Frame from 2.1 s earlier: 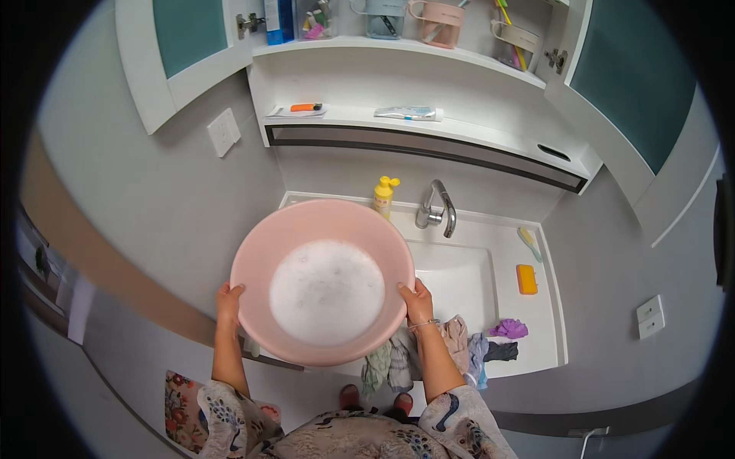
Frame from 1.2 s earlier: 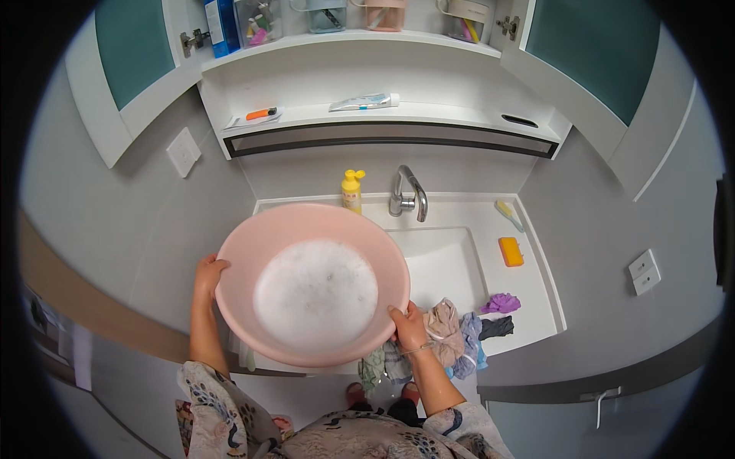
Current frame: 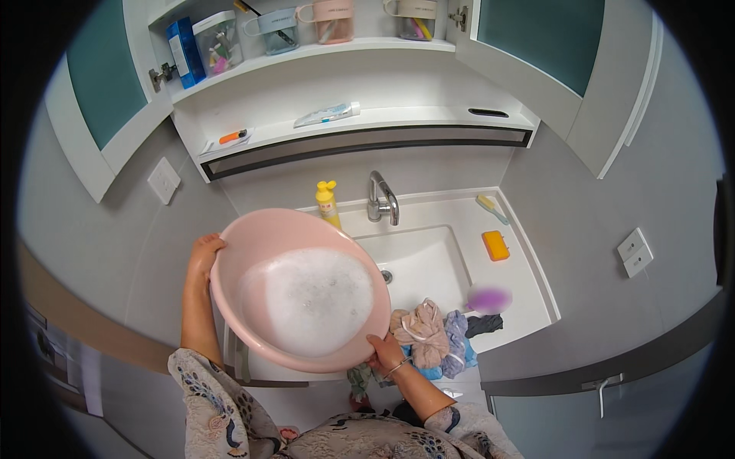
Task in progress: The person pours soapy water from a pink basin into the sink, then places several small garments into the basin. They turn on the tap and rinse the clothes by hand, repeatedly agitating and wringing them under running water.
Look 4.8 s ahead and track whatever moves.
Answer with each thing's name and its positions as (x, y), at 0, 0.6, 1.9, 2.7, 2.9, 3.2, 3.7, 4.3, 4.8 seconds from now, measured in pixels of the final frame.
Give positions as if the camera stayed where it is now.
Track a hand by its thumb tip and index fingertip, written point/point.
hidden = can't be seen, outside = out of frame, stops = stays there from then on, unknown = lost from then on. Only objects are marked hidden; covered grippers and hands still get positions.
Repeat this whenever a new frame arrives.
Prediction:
pink plastic basin: (300, 290) (302, 289) (303, 286) (310, 281) (311, 280) (307, 282) (306, 282) (301, 286) (315, 289)
left hand: (223, 243)/(228, 240) (228, 237)/(230, 237) (224, 229)/(216, 217) (235, 217)/(230, 201) (238, 216)/(232, 197) (241, 209)/(235, 191) (228, 221)/(223, 202) (204, 258)/(211, 261) (225, 322)/(221, 317)
right hand: (369, 334)/(367, 335) (372, 335)/(369, 334) (375, 327)/(371, 332) (379, 323)/(375, 328) (378, 324)/(374, 329) (375, 323)/(372, 328) (375, 320)/(370, 326) (383, 309)/(384, 304) (396, 316)/(406, 281)

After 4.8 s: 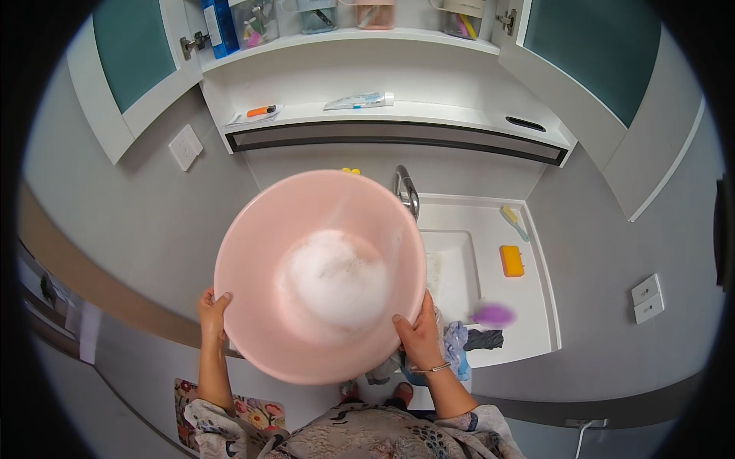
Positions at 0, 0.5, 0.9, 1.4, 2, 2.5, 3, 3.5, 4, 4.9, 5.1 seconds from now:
pink plastic basin: (320, 277) (306, 278) (306, 278) (294, 266) (295, 255) (306, 252) (301, 258) (312, 258) (321, 254) (311, 267) (309, 268)
left hand: (227, 294)/(224, 288) (206, 284)/(203, 272) (213, 237)/(218, 228) (202, 245)/(208, 227) (219, 190)/(226, 183) (229, 177)/(239, 180) (259, 154)/(260, 158) (301, 143)/(298, 145) (294, 133)/(294, 135) (224, 188)/(230, 190) (220, 236)/(230, 238)
right hand: (396, 318)/(413, 285) (391, 321)/(401, 298) (393, 324)/(389, 315) (394, 283)/(391, 276) (378, 302)/(373, 297) (390, 296)/(383, 294) (381, 313)/(373, 316) (380, 321)/(374, 327) (395, 307)/(388, 314) (398, 298)/(393, 301) (399, 295)/(395, 294)

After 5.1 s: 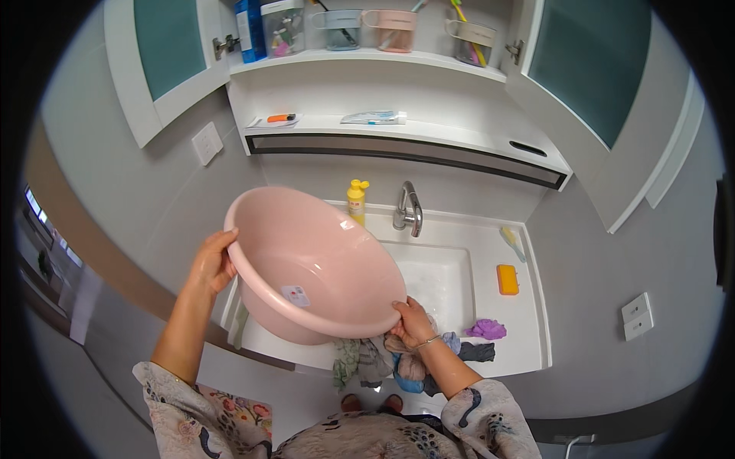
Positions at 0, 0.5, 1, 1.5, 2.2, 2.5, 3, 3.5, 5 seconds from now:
pink plastic basin: (314, 267) (321, 267) (341, 276) (357, 267) (366, 280) (382, 286) (363, 286) (369, 284) (381, 279)
yellow detergent bottle: (357, 203) (357, 203) (357, 203) (357, 203) (357, 203) (357, 203) (357, 203) (357, 203) (344, 192)
left hand: (233, 228)/(242, 232) (240, 257)/(244, 253) (255, 283)/(258, 278) (270, 268)/(274, 263) (271, 277)/(281, 278) (296, 298)/(300, 297) (277, 297)/(281, 300) (284, 278)/(289, 289) (344, 191)/(337, 165)
right hand: (396, 301)/(392, 300) (431, 266)/(426, 271) (421, 227)/(416, 212) (438, 248)/(427, 266) (444, 272)/(436, 279) (463, 282)/(456, 284) (448, 281)/(439, 284) (448, 277)/(440, 284) (451, 298)/(449, 299)

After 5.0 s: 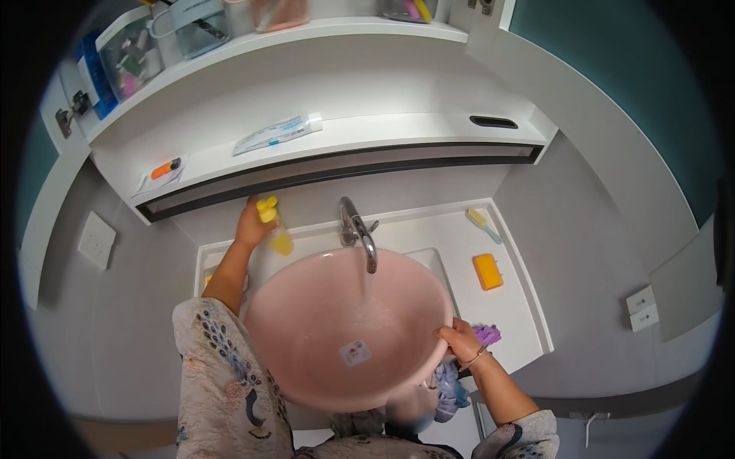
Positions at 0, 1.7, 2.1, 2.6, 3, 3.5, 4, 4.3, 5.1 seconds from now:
pink plastic basin: (348, 328) (298, 335) (283, 338) (306, 326) (307, 320) (326, 316) (327, 311) (329, 312) (331, 316)
left hand: (275, 222)/(257, 193) (201, 351)/(196, 343) (195, 269)/(200, 279) (258, 207)/(261, 221) (205, 242)/(213, 248) (227, 333)/(230, 327) (240, 340)/(232, 326) (254, 354)/(243, 339) (260, 350)/(247, 339)
right hand: (435, 331)/(432, 328) (398, 316)/(389, 310) (374, 358)/(365, 362) (378, 357)/(374, 368) (395, 331)/(389, 336) (418, 301)/(416, 290) (419, 301)/(420, 279) (416, 301)/(416, 278) (414, 305)/(418, 288)

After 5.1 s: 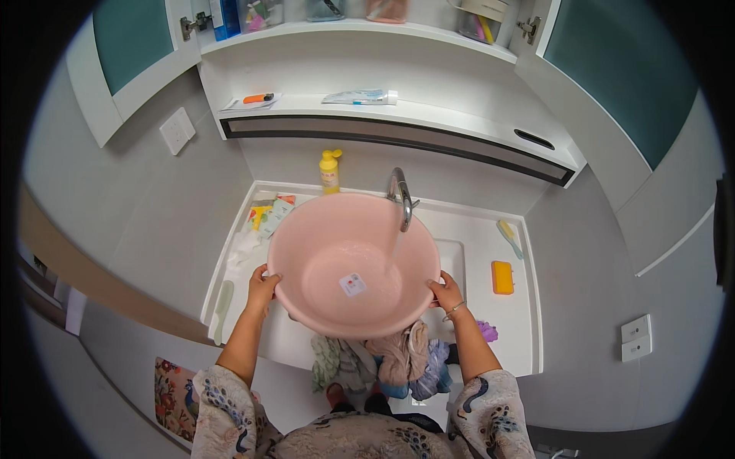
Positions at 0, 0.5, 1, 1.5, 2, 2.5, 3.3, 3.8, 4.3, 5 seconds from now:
bunch of beige and lavender garments: (409, 358) (409, 358) (409, 358) (407, 350) (452, 324) (337, 281) stops
bright blue cloth: (395, 389) (395, 389) (395, 389) (395, 389) (395, 389) (395, 389) (416, 356) (403, 284) (359, 281) (359, 281)
grey striped garment: (356, 364) (356, 364) (356, 364) (356, 364) (356, 364) (356, 364) (356, 364) (356, 364) (356, 364) (384, 360)
left hand: (280, 275)/(271, 265) (280, 275)/(264, 263) (282, 286)/(258, 265) (285, 281)/(265, 266) (281, 278)/(267, 253) (285, 283)/(271, 257) (288, 284)/(275, 258) stops
right hand: (429, 281)/(436, 271) (407, 365)/(430, 331) (402, 370)/(427, 333) (406, 361)/(417, 330) (465, 333)/(476, 299) (419, 315)/(420, 309) (428, 353)/(420, 335) (422, 294)/(435, 270) (376, 369)/(377, 362) (406, 373)/(401, 352)

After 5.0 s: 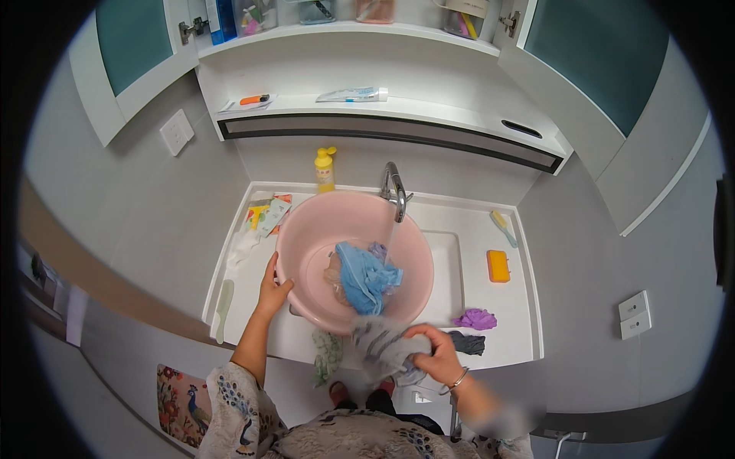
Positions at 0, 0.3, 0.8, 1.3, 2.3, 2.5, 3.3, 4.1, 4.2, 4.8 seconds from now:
grey striped garment: (386, 349) (381, 277) stops
green patterned garment: (327, 357) (327, 357) (327, 357) (333, 351) (324, 262) stops
left hand: (292, 282)/(276, 254) (291, 281)/(275, 252) (291, 281)/(276, 254) (340, 366)/(314, 334) (286, 271)/(270, 259) (285, 270)/(278, 266) (282, 265)/(281, 262) (290, 273)/(286, 271) (292, 273)/(286, 269) (297, 265)/(285, 252)
right hand: (408, 358)/(402, 337) (402, 310)/(409, 289) (422, 292)/(431, 291) (418, 289)/(422, 288) (420, 290)/(422, 292) (420, 289)/(422, 292) (426, 288)/(427, 291) (434, 283)/(436, 288) (434, 285)/(435, 291) (412, 282)/(418, 269)

